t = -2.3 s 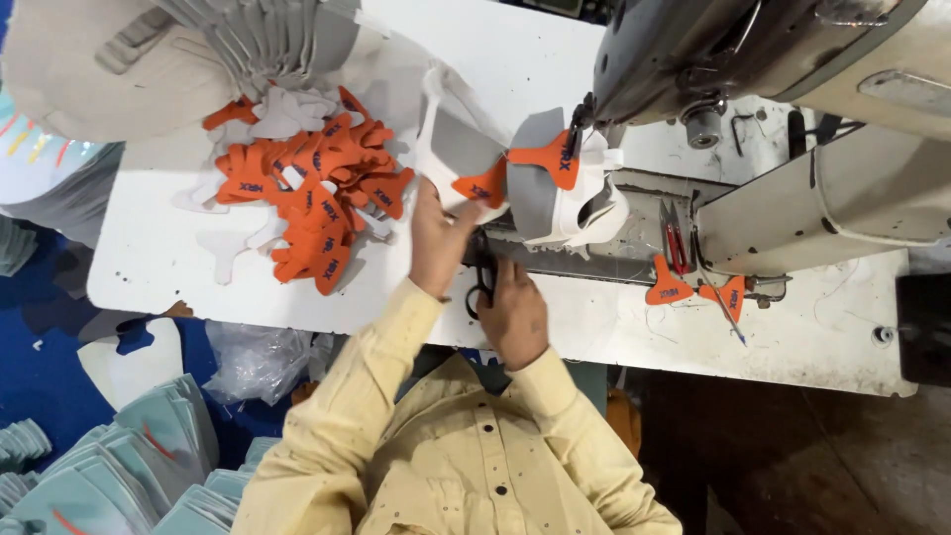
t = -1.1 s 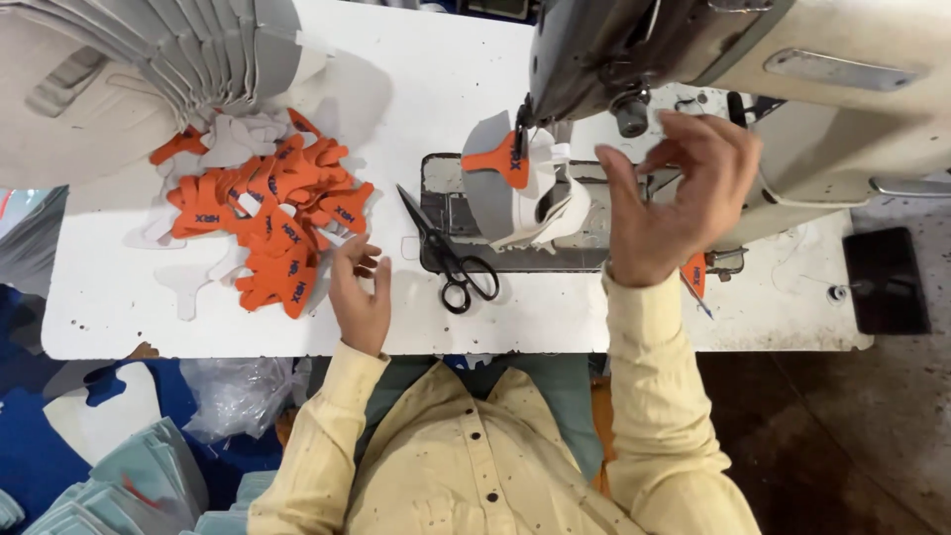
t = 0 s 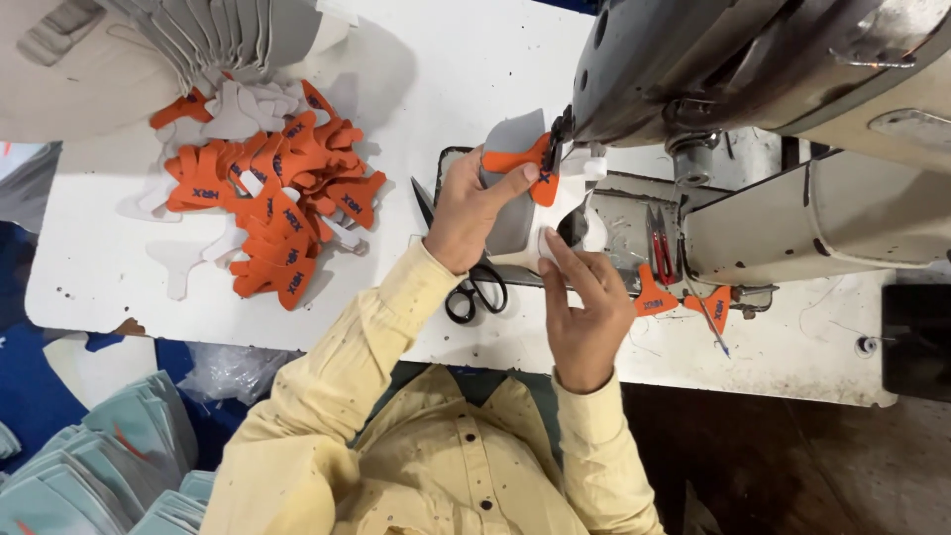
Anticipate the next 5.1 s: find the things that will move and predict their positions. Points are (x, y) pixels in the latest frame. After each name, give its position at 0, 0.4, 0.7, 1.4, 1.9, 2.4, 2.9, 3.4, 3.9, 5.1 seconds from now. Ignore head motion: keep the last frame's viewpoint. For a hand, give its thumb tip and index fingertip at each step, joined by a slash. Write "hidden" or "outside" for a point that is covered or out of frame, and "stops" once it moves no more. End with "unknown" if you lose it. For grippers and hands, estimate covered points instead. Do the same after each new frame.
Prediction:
grey and white shoe upper with orange patch: (535, 193) (532, 181) (532, 185) (534, 190) (540, 196) (550, 199) (553, 187) (553, 165) (559, 153) (554, 145)
grey and white shoe upper with white tab: (71, 56) (71, 56) (71, 56) (71, 56) (71, 56) (71, 56) (71, 56) (71, 56) (71, 56) (121, 108)
left hand: (531, 167)/(542, 153) (531, 140)/(538, 127) (522, 141)/(527, 136) (472, 164)/(483, 142) (501, 230)/(515, 192) (550, 253)/(545, 207) (548, 238)/(550, 185) (524, 195)/(534, 164) (521, 169)/(537, 144) (87, 195)/(41, 189)
right hand: (544, 261)/(552, 231) (567, 233)/(567, 198) (581, 215)/(576, 181) (569, 231)/(581, 185) (593, 207)/(573, 188) (610, 176)/(584, 164) (617, 153)/(588, 142) (614, 173)/(597, 157) (877, 279)/outside (503, 312)/(500, 298)

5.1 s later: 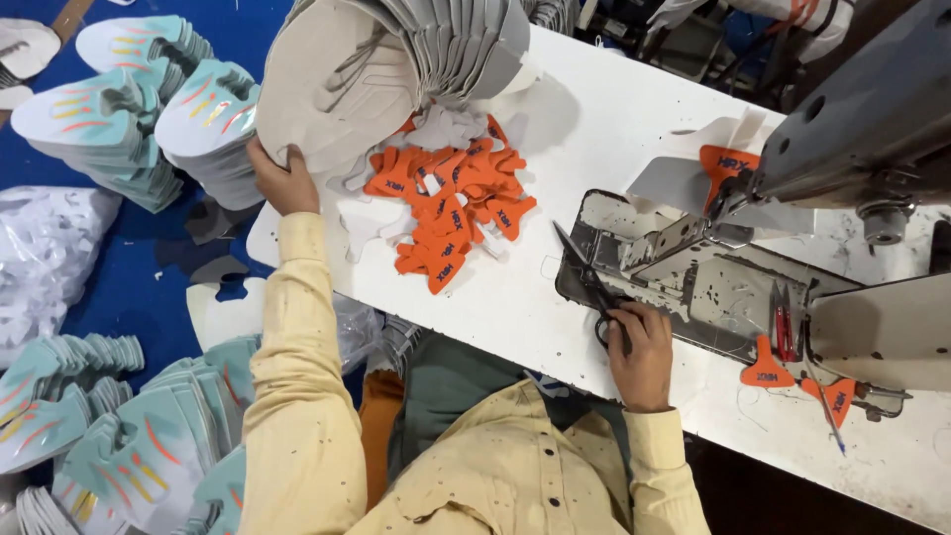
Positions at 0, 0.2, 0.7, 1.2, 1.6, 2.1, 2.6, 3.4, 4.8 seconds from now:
grey and white shoe upper with white tab: (339, 86) (337, 100) (577, 271) (639, 269) (645, 250) (659, 250) (644, 252) (620, 265) (651, 246)
left hand: (295, 146)/(268, 134) (276, 162)/(254, 160) (470, 220)/(457, 203) (625, 302)/(616, 263) (676, 304)/(665, 255) (672, 334)/(667, 297) (654, 313)/(634, 313) (517, 262)/(514, 246) (651, 297)/(660, 274)
right hand: (614, 325)/(614, 311) (613, 327)/(612, 312) (665, 350)/(654, 309) (650, 338)/(686, 307) (717, 328)/(700, 299) (699, 322)/(695, 302) (684, 326)/(684, 300) (670, 319)/(682, 310) (687, 307)/(693, 291)

